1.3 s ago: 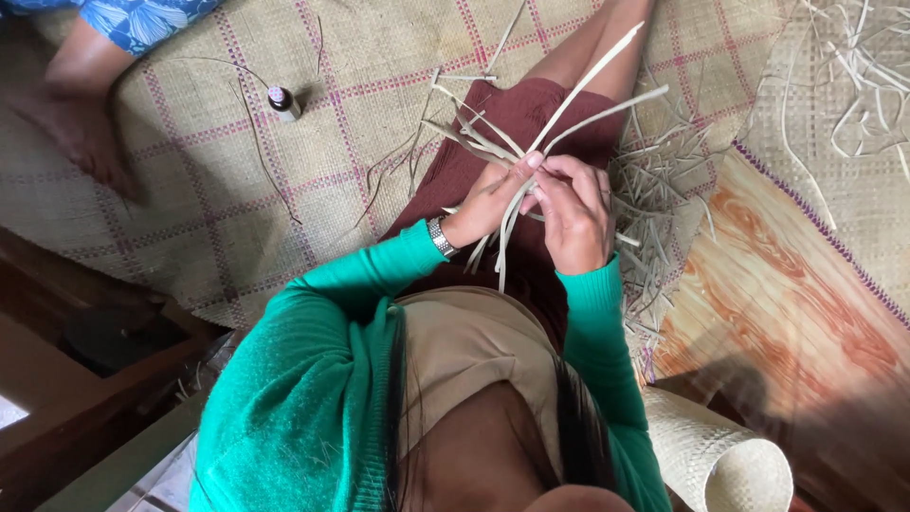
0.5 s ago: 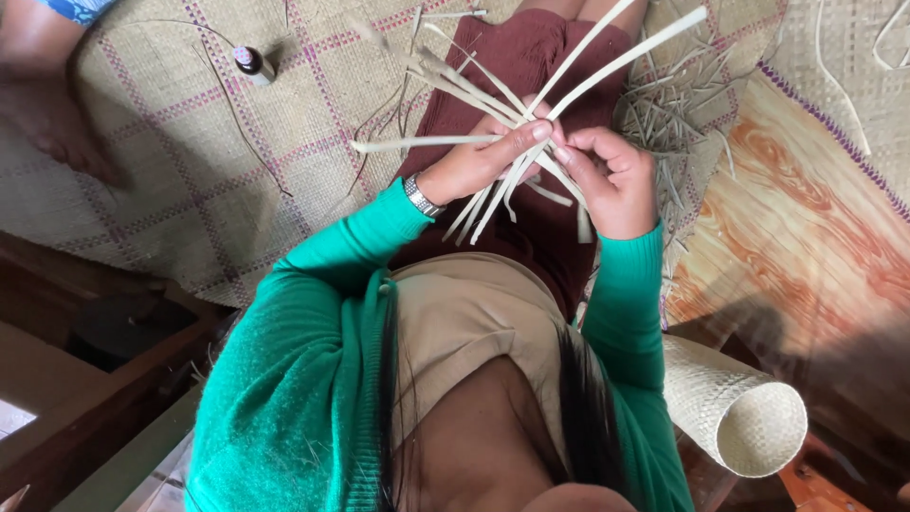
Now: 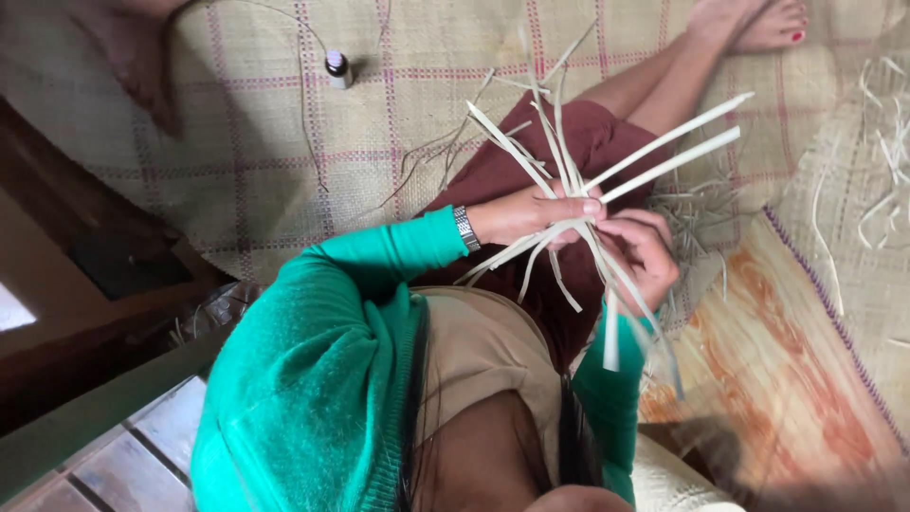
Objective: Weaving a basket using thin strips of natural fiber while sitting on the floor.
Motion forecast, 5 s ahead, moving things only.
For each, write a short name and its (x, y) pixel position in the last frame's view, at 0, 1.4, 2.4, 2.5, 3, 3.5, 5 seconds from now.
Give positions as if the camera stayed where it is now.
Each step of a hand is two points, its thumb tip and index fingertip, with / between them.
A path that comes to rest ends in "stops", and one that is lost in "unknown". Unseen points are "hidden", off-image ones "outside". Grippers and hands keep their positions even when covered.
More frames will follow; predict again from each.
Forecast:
small woven fiber piece with loose ends: (583, 210) (596, 218) (595, 224) (597, 224) (600, 230) (593, 228) (587, 235)
left hand: (588, 204)/(598, 215) (612, 207)/(605, 225) (600, 214)/(599, 237) (601, 216)/(601, 240) (596, 229)/(608, 245) (591, 225)/(596, 249) (575, 227)/(583, 229)
right hand: (593, 227)/(599, 225) (601, 243)/(611, 229) (590, 224)/(600, 217) (594, 230)/(596, 224) (604, 230)/(617, 208) (597, 227)/(599, 224) (591, 232)/(595, 226)

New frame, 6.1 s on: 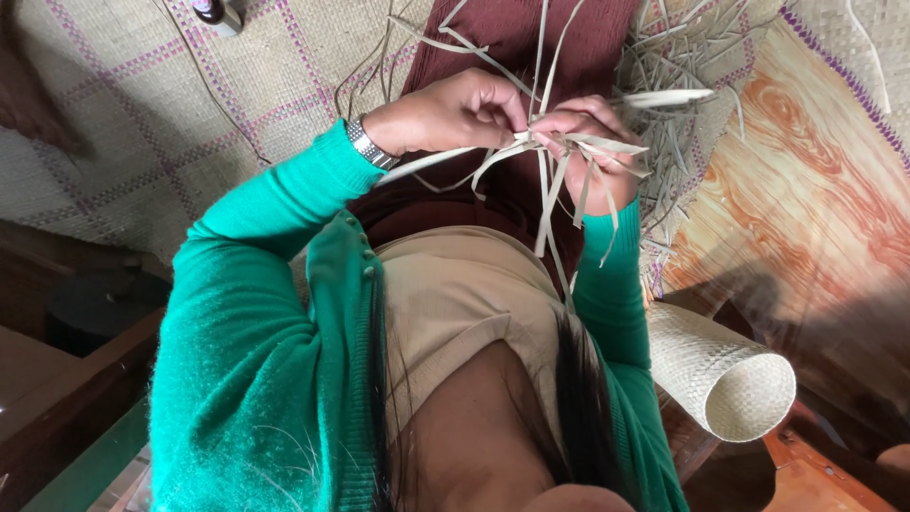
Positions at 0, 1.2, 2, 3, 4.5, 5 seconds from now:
small woven fiber piece with loose ends: (532, 138) (521, 141) (541, 144) (572, 144) (591, 145) (572, 132)
left hand: (510, 144)/(521, 138) (499, 162)/(512, 152) (515, 143)/(525, 144) (561, 170)/(616, 67) (582, 164)/(572, 197) (558, 149)/(550, 166)
right hand: (537, 141)/(534, 127) (526, 149)/(522, 133) (545, 155)/(535, 139) (586, 133)/(575, 134) (603, 131)/(616, 115) (541, 168)/(579, 97)

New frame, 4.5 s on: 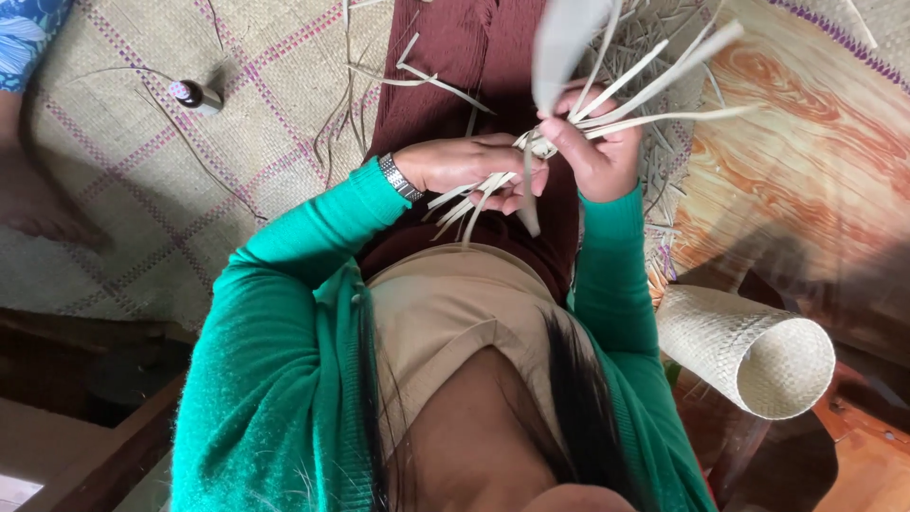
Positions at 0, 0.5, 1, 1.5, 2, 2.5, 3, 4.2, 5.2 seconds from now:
small woven fiber piece with loose ends: (537, 144) (522, 134) (510, 157) (551, 179) (760, 242) (776, 212) (799, 265) (676, 129) (626, 101)
few short fiber offcuts: (424, 78) (424, 78) (424, 78) (424, 78) (424, 78) (480, 107) (695, 104) hidden hidden
left hand: (530, 164)/(530, 195) (515, 153)/(512, 170) (493, 176)/(508, 165) (494, 221)/(494, 187) (491, 169)/(499, 77) (502, 119)/(499, 111) (719, 58)/(722, 83) (660, 157)/(692, 148) (635, 98)/(643, 86)
right hand: (548, 127)/(554, 110) (500, 174)/(515, 102) (604, 76)/(568, 84) (609, 90)/(580, 87) (764, 213)/(765, 210) (801, 192)/(772, 182) (863, 252)/(844, 239) (691, 144)/(759, 75) (563, 186)/(599, 136)

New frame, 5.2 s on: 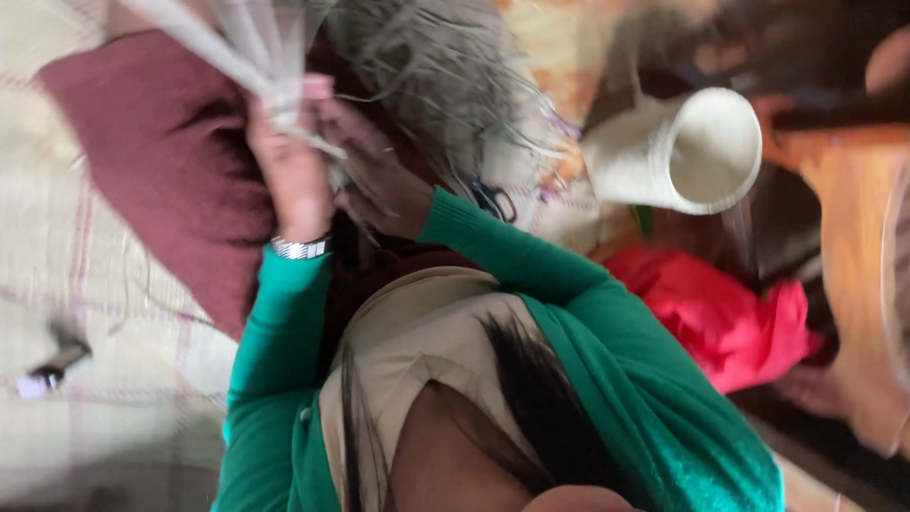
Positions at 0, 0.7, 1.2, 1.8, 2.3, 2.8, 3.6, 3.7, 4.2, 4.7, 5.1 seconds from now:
small woven fiber piece with loose ends: (289, 114) (489, 113) hidden hidden hidden hidden (488, 93) stops
bunch of long fiber strips: hidden hidden outside outside outside (70, 153) (115, 229) stops
single long fiber strip: hidden hidden hidden hidden hidden hidden (216, 204) (241, 214) (300, 184) (209, 172) (207, 219)
left hand: (307, 96)/(306, 77) (454, 200)/(455, 196) outside outside outside (128, 107)/(146, 100) (232, 215)/(225, 210) (241, 224)/(233, 220) (261, 256)/(264, 276) (178, 219)/(203, 212) (203, 220)/(171, 196)
right hand: (342, 206)/(326, 141) (477, 73)/(481, 36) (443, 73)/outside (426, 103)/(428, 52) (401, 113)/(393, 61) (388, 88)/(383, 56) (229, 211)/(168, 195) (250, 218)/(225, 206) (341, 100)/(334, 109) (375, 32)/outside (225, 213)/(210, 209)

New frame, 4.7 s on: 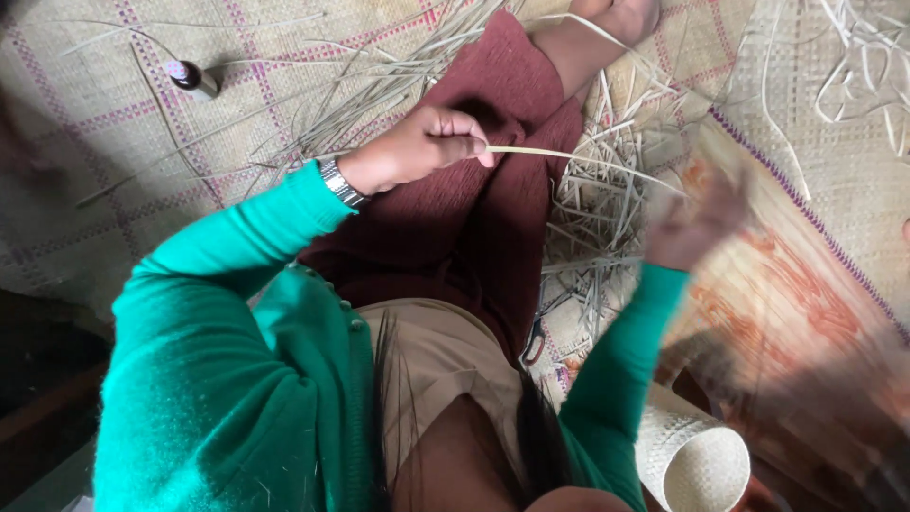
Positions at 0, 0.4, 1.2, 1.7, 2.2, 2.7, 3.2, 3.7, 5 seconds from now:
single long fiber strip: (526, 149) (473, 161) (515, 189) (486, 147) (541, 205) (531, 210) (467, 146) (590, 144) (525, 240)
left hand: (477, 148)/(491, 159) (475, 160)/(481, 133) (473, 214)/(497, 210) (480, 129)/(512, 67) (528, 216)/(521, 228) (491, 227)/(483, 227) (335, 71)/(306, 72) (573, 143)/(584, 142) (476, 264)/(483, 269)
right hand: (680, 191)/(703, 154) (482, 169)/(475, 159) (542, 179)/(538, 171) (588, 195)/(583, 185) (562, 190)/(546, 199) (592, 196)/(582, 196) (642, 234)/(640, 226) (554, 260)/(507, 231) (610, 191)/(599, 178)

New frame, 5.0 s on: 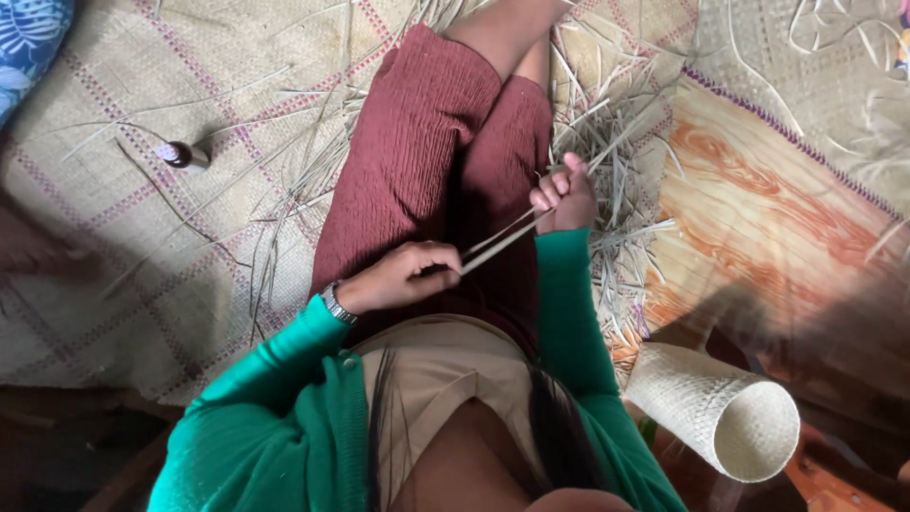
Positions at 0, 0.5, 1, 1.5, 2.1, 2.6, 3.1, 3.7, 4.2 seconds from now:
single long fiber strip: (505, 239) (531, 232) (533, 202) (536, 195) (506, 137) (482, 167) (496, 181) (491, 193) (445, 183)
left hand: (454, 277)/(461, 280) (450, 283)/(462, 290) (406, 250)/(413, 251) (411, 248)/(424, 243) (395, 221)/(404, 216) (424, 213)/(420, 208) (425, 209)/(423, 206) (400, 235)/(398, 236) (377, 229)/(387, 225)
right hand: (587, 167)/(571, 157) (625, 149)/(603, 136) (682, 134)/(660, 116) (698, 118)/(678, 102) (607, 85)/(699, 62) (429, 201)/(426, 193) (434, 198)/(437, 201) (595, 158)/(591, 152) (739, 138)/(751, 132)

